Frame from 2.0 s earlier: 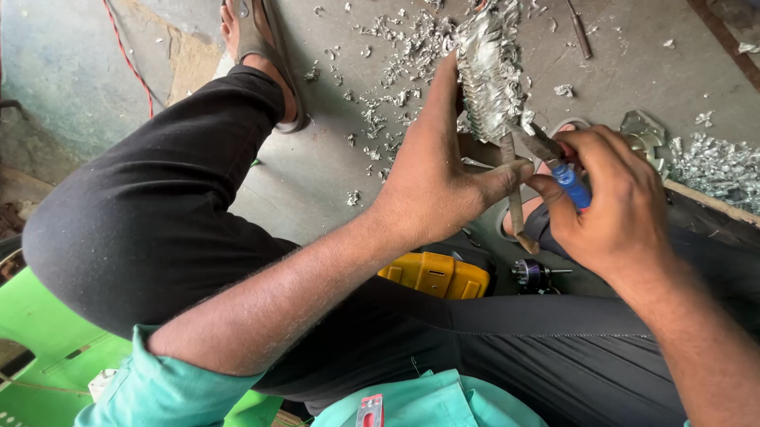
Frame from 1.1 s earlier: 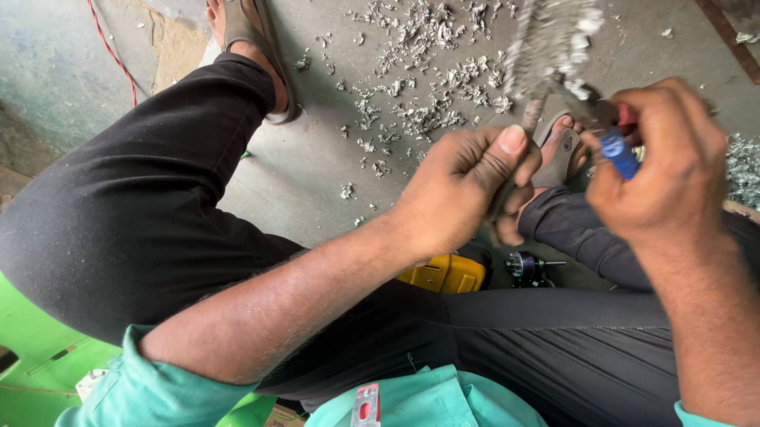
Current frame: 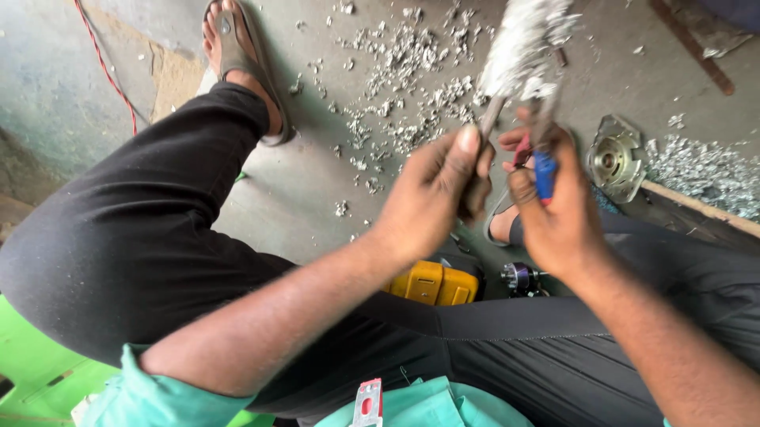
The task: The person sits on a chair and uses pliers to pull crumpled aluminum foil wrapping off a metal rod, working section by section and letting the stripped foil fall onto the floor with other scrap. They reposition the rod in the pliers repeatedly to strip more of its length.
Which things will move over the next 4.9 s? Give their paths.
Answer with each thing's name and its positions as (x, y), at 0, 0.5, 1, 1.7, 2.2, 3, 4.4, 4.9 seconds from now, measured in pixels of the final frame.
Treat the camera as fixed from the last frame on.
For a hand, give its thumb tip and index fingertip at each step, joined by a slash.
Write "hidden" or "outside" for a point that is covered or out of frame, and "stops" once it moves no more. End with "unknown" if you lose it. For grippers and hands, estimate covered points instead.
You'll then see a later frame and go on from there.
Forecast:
metal rod wrapped in crumpled foil: (508, 74) (517, 72) (495, 53) outside outside outside (514, 28) (542, 23)
pliers with red and blue handles: (541, 140) (536, 136) (523, 119) (627, 63) (612, 17) (659, 33) (583, 115) (552, 146)
left hand: (473, 131)/(485, 171) (503, 140)/(511, 174) (490, 116)/(501, 152) (544, 59)/(553, 116) (546, 15)/(555, 79) (500, 25)/(457, 99) (454, 65)/(427, 129) (482, 66)/(447, 140)
right hand: (507, 171)/(524, 116) (513, 165)/(553, 101) (510, 151)/(559, 93) (602, 90)/(693, 22) (630, 12)/outside (709, 19)/(731, 6) (576, 140)/(588, 114) (547, 170)/(517, 146)

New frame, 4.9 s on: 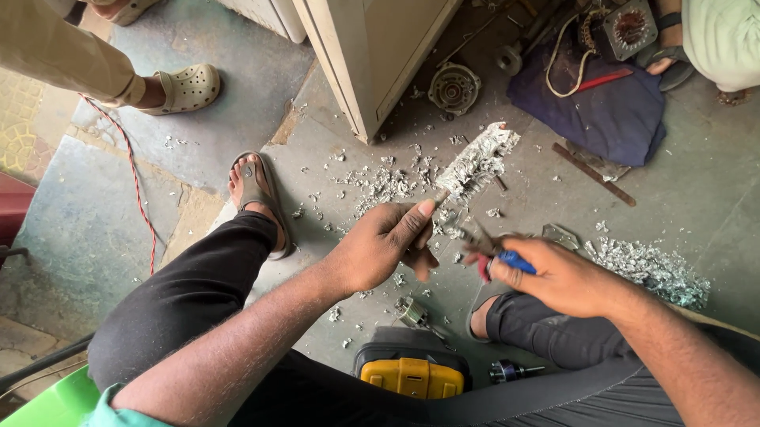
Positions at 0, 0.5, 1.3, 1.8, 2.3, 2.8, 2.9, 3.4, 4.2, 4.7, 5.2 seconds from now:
metal rod wrapped in crumpled foil: (461, 178) (464, 174) (457, 155) (474, 175) (478, 183) (480, 183) (486, 178) (462, 188) (454, 161) (442, 117) (418, 133)
pliers with red and blue handles: (493, 250) (513, 239) (496, 257) (498, 248) (493, 245) (493, 251) (498, 248) (491, 240) (500, 208) (473, 177) (487, 166)
left hand: (428, 203)/(414, 249) (436, 206)/(419, 247) (431, 191)/(439, 230) (446, 208)/(435, 249) (453, 221)/(431, 259) (452, 219)/(440, 260) (451, 213)/(444, 256) (481, 241)/(437, 129) (491, 141)/(474, 110) (481, 69)/(449, 94) (431, 23)/(436, 30)
right hand: (491, 268)/(469, 251) (507, 250)/(501, 221) (498, 279)/(491, 272) (508, 265)/(474, 258) (507, 257)/(470, 267) (501, 261)/(483, 277) (495, 256)/(484, 270) (479, 254)/(482, 245) (505, 224)/(514, 199) (449, 184)/(468, 182) (498, 172)/(505, 160)

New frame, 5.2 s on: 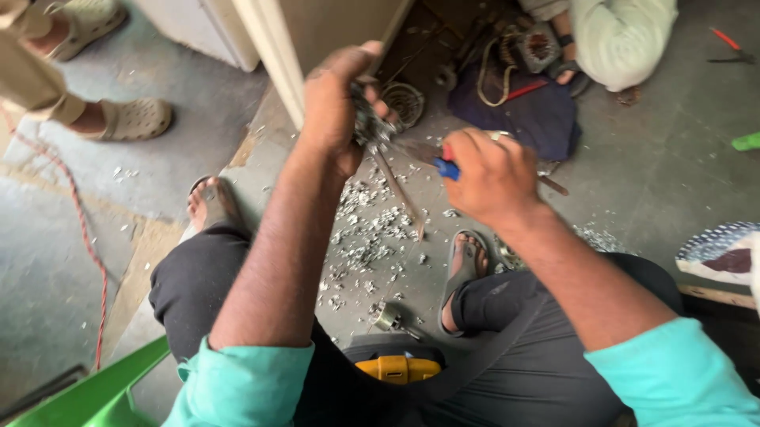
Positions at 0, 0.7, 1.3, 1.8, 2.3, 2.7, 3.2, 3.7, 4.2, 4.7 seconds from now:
metal rod wrapped in crumpled foil: (373, 134) (379, 278) (359, 199) (382, 223) (374, 243) (383, 212) (399, 201) (395, 191) (394, 207) (390, 207)
pliers with red and blue handles: (436, 159) (429, 271) (440, 219) (437, 235) (438, 240) (442, 232) (434, 237) (441, 232) (444, 248) (450, 259)
left hand: (374, 40)/(379, 46) (420, 233)/(434, 241) (355, 132)/(362, 145) (409, 172)/(406, 164) (424, 187)/(414, 192) (397, 152)/(405, 159) (411, 149)/(411, 168) (428, 158)/(420, 183) (413, 131)/(410, 174) (394, 130)/(407, 160)
right hand: (445, 164)/(449, 152) (422, 262)/(441, 249) (435, 234)/(425, 202) (435, 253)/(424, 231) (437, 260)/(425, 227) (435, 251)/(424, 227) (428, 250)/(421, 227) (432, 244)/(442, 231) (433, 267)/(433, 275) (456, 274)/(456, 298)

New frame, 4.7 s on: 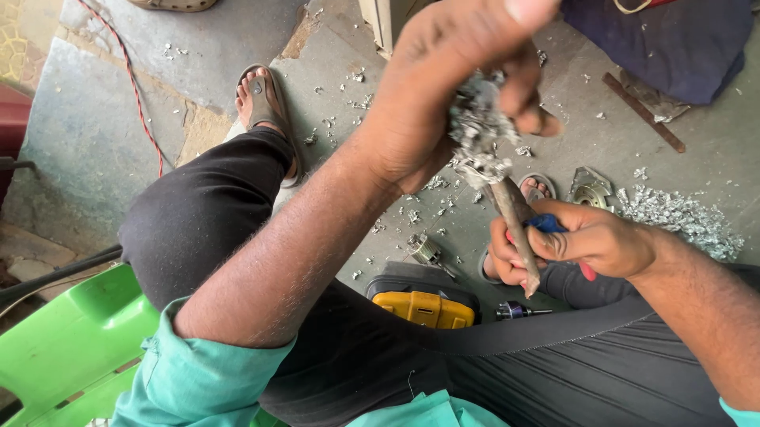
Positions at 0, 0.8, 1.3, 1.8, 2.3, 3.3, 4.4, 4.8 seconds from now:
metal rod wrapped in crumpled foil: (480, 142) (477, 99) (460, 104) (447, 125) (444, 97) (457, 58) (441, 141) (456, 157)
pliers with red and blue handles: (527, 217) (523, 177) (517, 185) (494, 180) (485, 234) (459, 248) (499, 189) (494, 190)
left hand: (522, 14)/(522, 73) (565, 70)/(518, 54) (481, 3)/(483, 34) (466, 52)/(443, 24) outside (476, 56)/(470, 23) (445, 164)/(435, 97) (464, 189)/(462, 114)
right hand: (532, 237)/(521, 263) (504, 190)/(514, 186) (502, 216)/(496, 219) (478, 207)/(484, 214) (501, 269)/(506, 297) (459, 254)/(476, 251) (488, 200)/(498, 153) (480, 203)/(489, 152)

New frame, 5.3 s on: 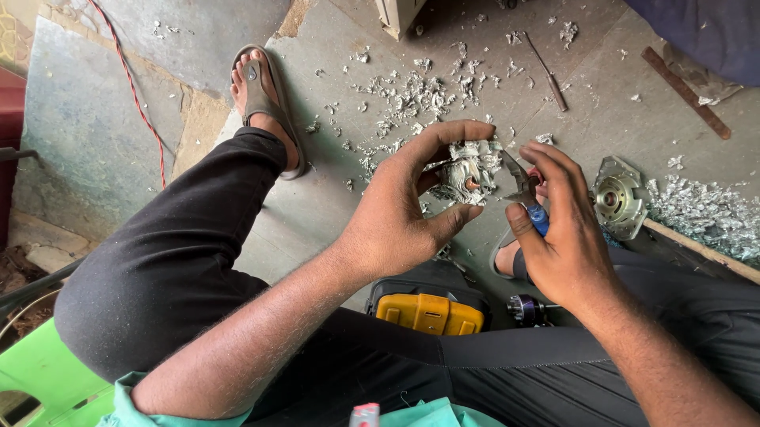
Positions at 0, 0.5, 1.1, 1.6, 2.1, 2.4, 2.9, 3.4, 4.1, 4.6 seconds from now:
metal rod wrapped in crumpled foil: (467, 176) (473, 186) (472, 191) (470, 188) (466, 186) (476, 177) (484, 190) (481, 200) (538, 180) (545, 173)
pliers with red and blue handles: (528, 198) (534, 192) (537, 193) (540, 191) (536, 190) (520, 203) (511, 218) (521, 225) (558, 216) (578, 209)
left hand: (479, 215)/(486, 127) (477, 224)/(500, 141) (476, 227)/(508, 143) (477, 228)/(497, 127) (481, 222)/(495, 124) (490, 211)/(479, 114) (492, 228)/(502, 137) (518, 250)/(498, 128) (526, 229)/(509, 205) (529, 247)/(526, 210)
right hand: (510, 207)/(527, 152) (521, 204)/(539, 172) (519, 200)/(541, 178) (521, 200)/(538, 190) (520, 200)/(537, 169) (501, 211)/(513, 167) (490, 227)/(504, 174) (508, 234)/(518, 207) (521, 212)/(536, 187) (562, 206)/(554, 175)

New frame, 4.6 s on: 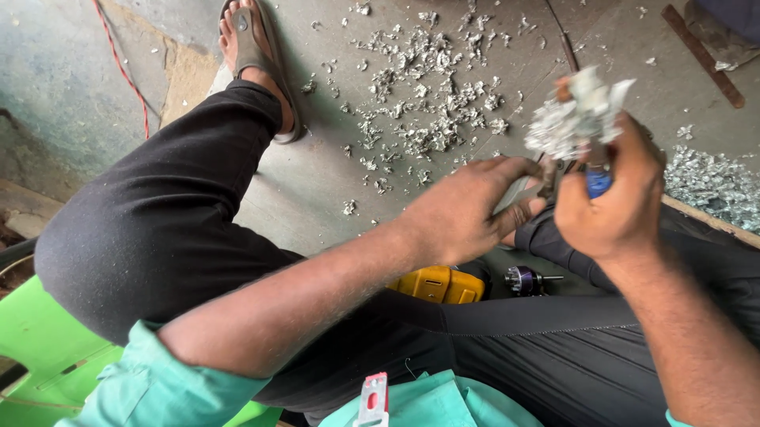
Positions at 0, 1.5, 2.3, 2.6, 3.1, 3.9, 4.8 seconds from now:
metal rod wrapped in crumpled foil: (564, 128) hidden (441, 169) (535, 76) (574, 50) (468, 136) (452, 219)
pliers with red and blue handles: (597, 166) hidden (500, 217) (562, 165) (594, 126) (505, 177) (507, 284)
left hand: (543, 207)/(539, 170) (550, 245)/(558, 197) (405, 40)/outside (417, 84)/(447, 99) (484, 128)/(455, 132) (406, 106)/(375, 101) (457, 75)/(450, 119)
right hand: (580, 163)/(574, 129) (489, 200)/(501, 186) (502, 225)/(503, 213) (539, 185)/(540, 179) (565, 136)/(576, 146) (512, 203)/(518, 193) (503, 305)/(485, 278)

